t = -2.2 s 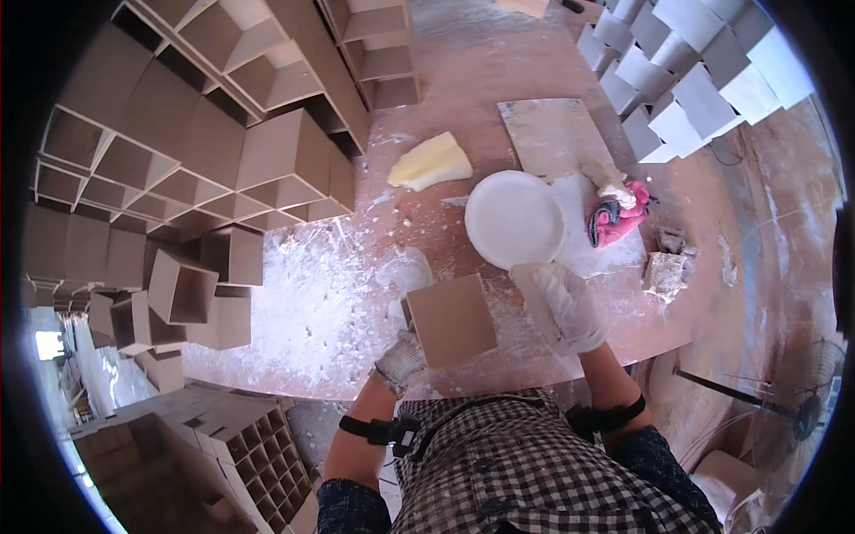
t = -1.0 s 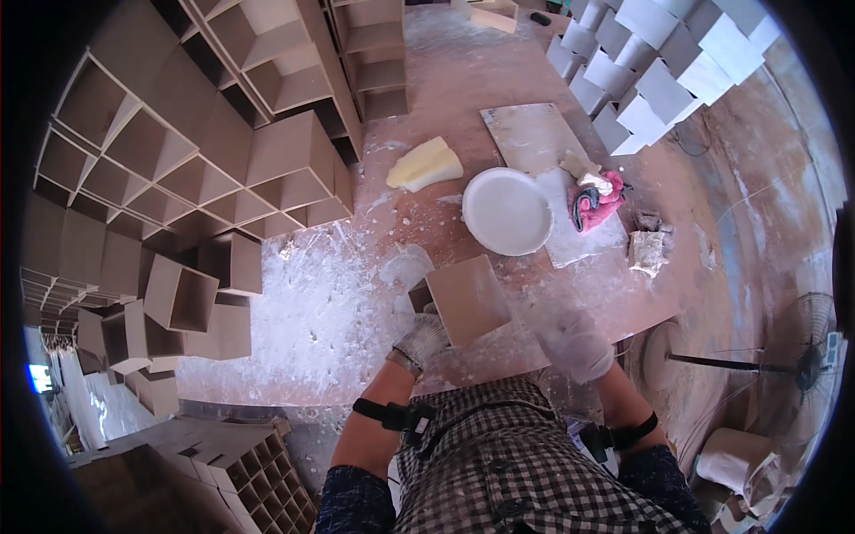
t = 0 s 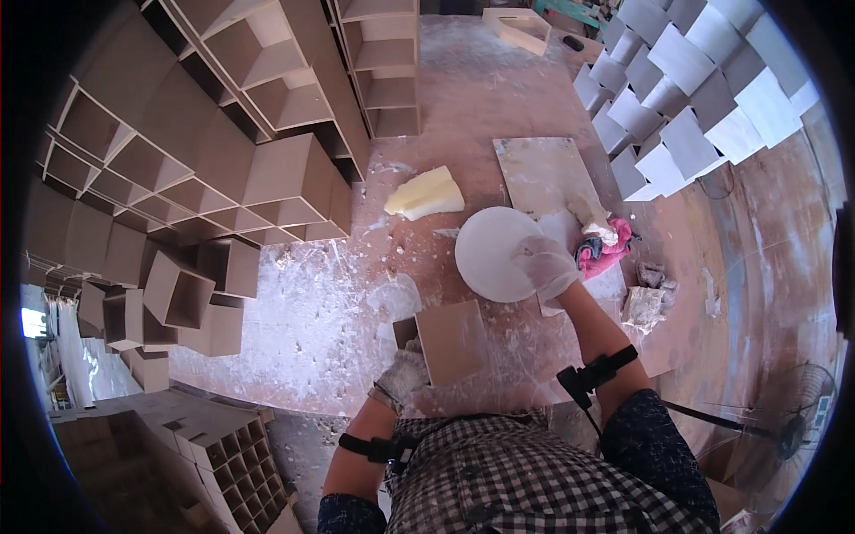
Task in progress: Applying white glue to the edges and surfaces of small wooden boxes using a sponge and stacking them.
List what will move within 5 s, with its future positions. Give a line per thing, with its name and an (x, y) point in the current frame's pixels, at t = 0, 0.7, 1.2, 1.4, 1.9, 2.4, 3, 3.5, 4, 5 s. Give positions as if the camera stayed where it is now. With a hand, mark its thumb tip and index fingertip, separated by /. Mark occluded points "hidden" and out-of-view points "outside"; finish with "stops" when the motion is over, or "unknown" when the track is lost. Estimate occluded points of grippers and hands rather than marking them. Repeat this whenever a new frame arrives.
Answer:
small glue-soaked sponge: (521, 252) (541, 250) (519, 249) (518, 248) (519, 262) (531, 274) (466, 329) (473, 320) (465, 330) (467, 376)
right hand: (516, 256)/(515, 253) (535, 257)/(536, 247) (511, 254)/(510, 253) (511, 254)/(512, 253) (513, 269)/(515, 267) (527, 279)/(526, 269) (475, 344)/(461, 328) (465, 349)/(470, 338) (470, 314)/(471, 318) (474, 370)/(471, 364)

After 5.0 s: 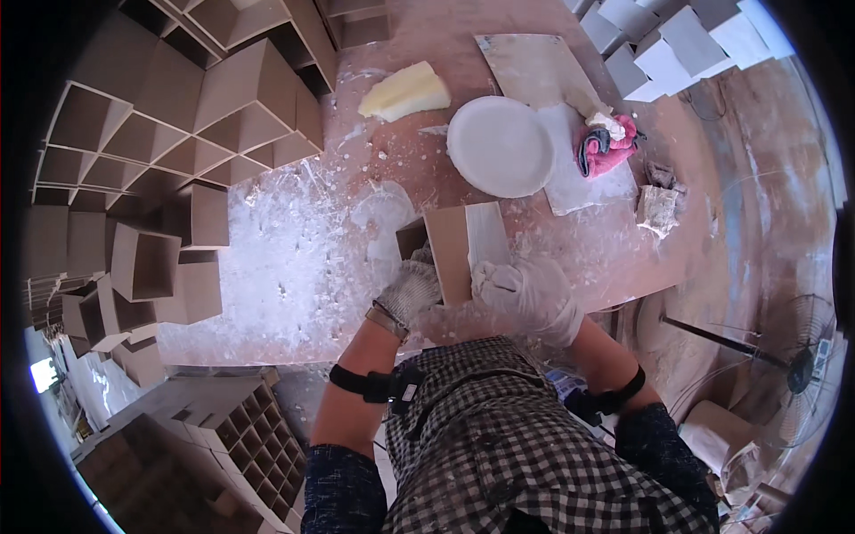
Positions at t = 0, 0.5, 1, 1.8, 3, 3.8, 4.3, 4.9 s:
small glue-soaked sponge: (484, 284) (452, 223) (441, 205) (493, 203) (499, 204) (463, 196) (440, 196) (515, 229)
left hand: (456, 277)/(452, 252) (471, 286)/(462, 246) (470, 285)/(468, 255) (451, 277)/(454, 257) (454, 276)/(455, 254) (464, 280)/(468, 255) (468, 280)/(466, 250) (426, 286)/(435, 267)
right hand: (491, 275)/(486, 269) (467, 236)/(445, 224) (448, 225)/(441, 213) (510, 208)/(497, 196) (507, 208)/(502, 196) (469, 214)/(457, 203) (453, 216)/(438, 202) (526, 243)/(514, 222)

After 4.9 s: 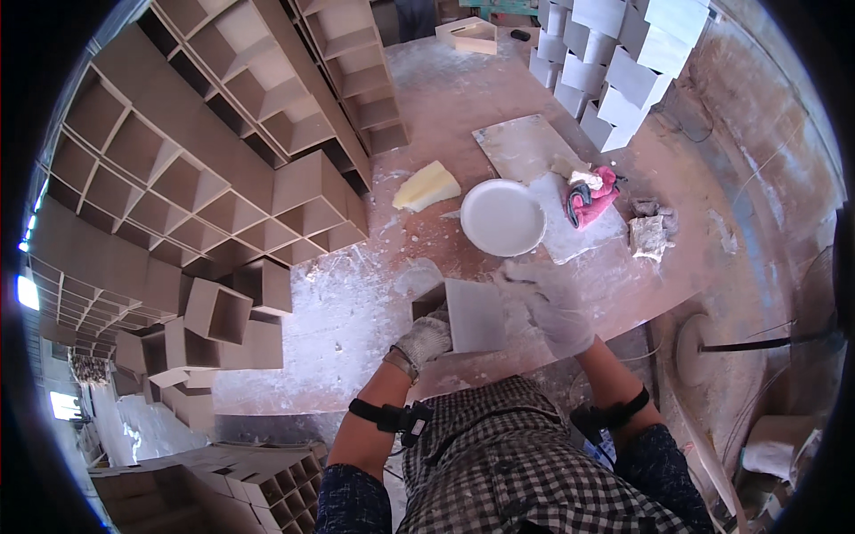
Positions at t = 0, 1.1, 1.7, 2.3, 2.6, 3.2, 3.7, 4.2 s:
small glue-soaked sponge: (509, 278) (459, 321) (502, 323) (525, 363) (522, 318) (499, 332) (494, 350) (520, 304)
left hand: (454, 340)/(460, 326) (469, 340)/(473, 314) (484, 340)/(489, 315) (471, 334)/(478, 327) (469, 322)/(463, 320) (470, 333)/(468, 321) (483, 337)/(483, 324) (457, 321)/(459, 299)
right hand: (519, 286)/(507, 272) (469, 325)/(461, 317) (503, 329)/(500, 324) (542, 364)/(534, 341) (527, 322)/(514, 314) (498, 340)/(492, 327) (496, 355)/(494, 337) (527, 313)/(518, 300)

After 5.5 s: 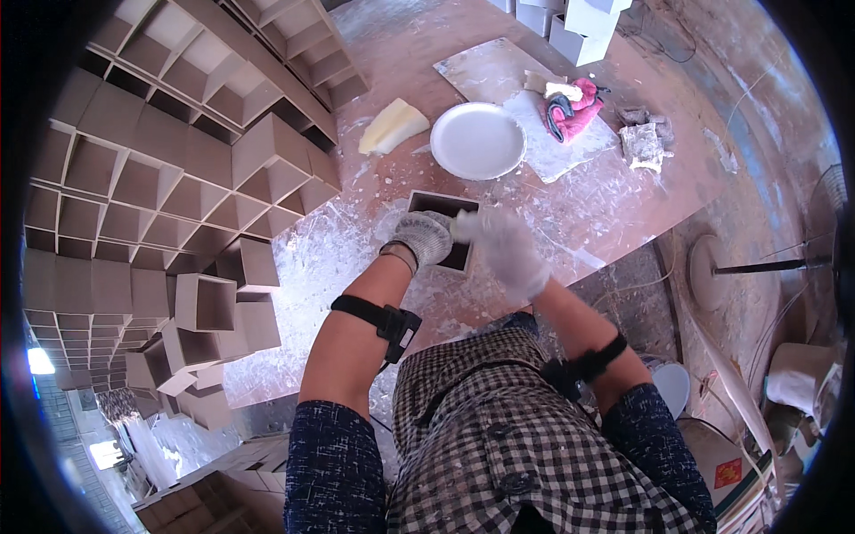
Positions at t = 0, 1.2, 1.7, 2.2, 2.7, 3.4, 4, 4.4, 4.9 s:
small open wooden box: (442, 234) (437, 282) (456, 271) (458, 276) (464, 275) (437, 271) (431, 260) (434, 255) (448, 270)
small glue-soaked sponge: (466, 226) (505, 256) (482, 253) (488, 285) (481, 290) (455, 269) (450, 253) (447, 242) (444, 231)
left hand: (442, 236)/(452, 229) (439, 300)/(437, 275) (464, 288)/(459, 267) (458, 289)/(451, 270) (461, 289)/(455, 273) (482, 300)/(473, 271) (481, 277)/(468, 247) (484, 277)/(472, 247) (484, 289)/(475, 258)
right hand: (468, 237)/(458, 229) (518, 262)/(507, 241) (484, 265)/(477, 255) (491, 285)/(483, 275) (480, 279)/(467, 274) (464, 280)/(458, 272) (446, 273)/(446, 245) (459, 276)/(450, 256) (453, 252)/(446, 244)

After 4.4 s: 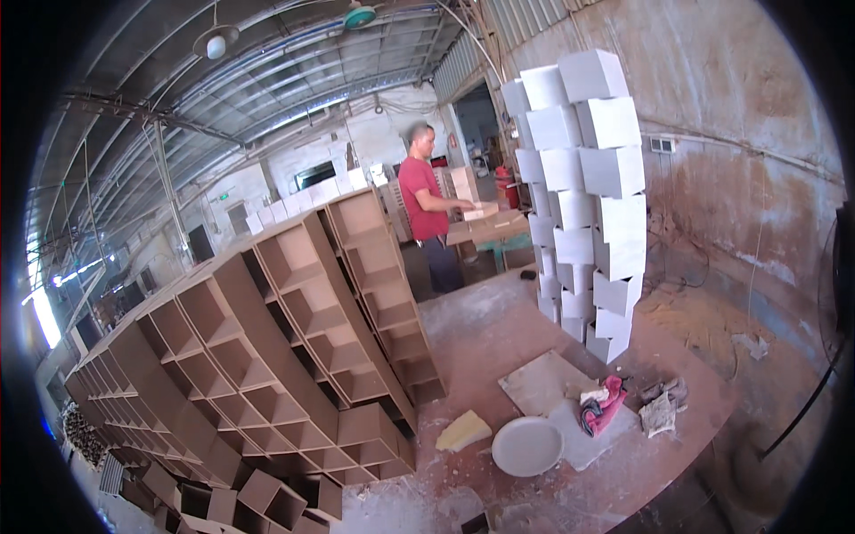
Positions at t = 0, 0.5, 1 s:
small glue-soaked sponge: (497, 514) (495, 506) (490, 494)
right hand: outside/(498, 523) (500, 520)/(495, 515) (501, 514)/(503, 506)

